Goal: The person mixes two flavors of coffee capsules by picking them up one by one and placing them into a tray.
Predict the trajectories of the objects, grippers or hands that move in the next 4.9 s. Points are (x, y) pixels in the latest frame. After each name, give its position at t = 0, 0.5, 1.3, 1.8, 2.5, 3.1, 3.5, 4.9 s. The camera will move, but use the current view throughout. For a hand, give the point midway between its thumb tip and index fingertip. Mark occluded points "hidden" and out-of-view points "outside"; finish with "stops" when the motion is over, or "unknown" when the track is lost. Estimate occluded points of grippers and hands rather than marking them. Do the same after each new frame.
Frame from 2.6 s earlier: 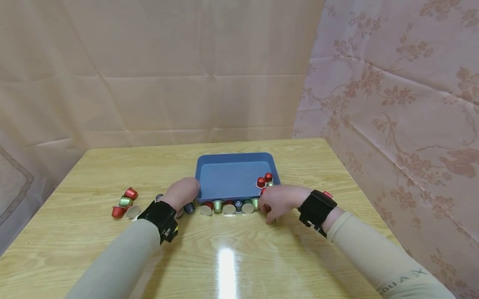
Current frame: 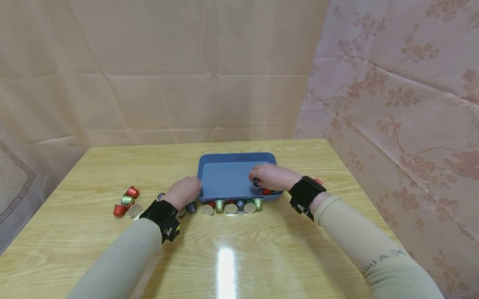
right hand: (254, 183) (253, 185) (255, 187) (252, 186) (249, 214) (248, 223) (248, 217) (248, 214)

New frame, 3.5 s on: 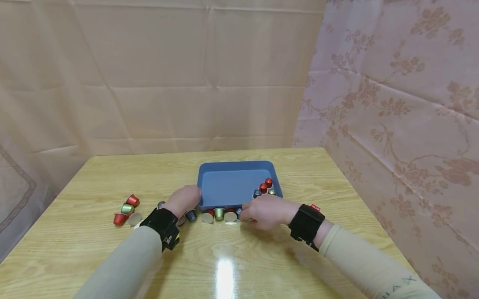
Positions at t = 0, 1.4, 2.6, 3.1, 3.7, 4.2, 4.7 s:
green coffee capsule: hidden (249, 220) (245, 197) (245, 197) stops
right hand: (247, 224) (247, 221) (244, 199) stops

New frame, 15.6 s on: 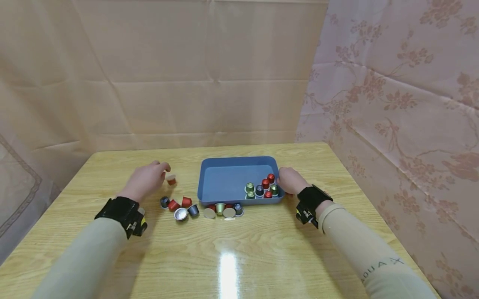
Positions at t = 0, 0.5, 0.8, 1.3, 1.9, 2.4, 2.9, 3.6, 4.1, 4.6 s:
red coffee capsule: (171, 179) (194, 194) (194, 194) (192, 191) (194, 175) (206, 179) (209, 186) (208, 193) (207, 195) (207, 197)
left hand: (168, 174) (189, 183) (196, 194) (196, 197) (197, 178) (209, 182) (213, 190) (212, 195) stops

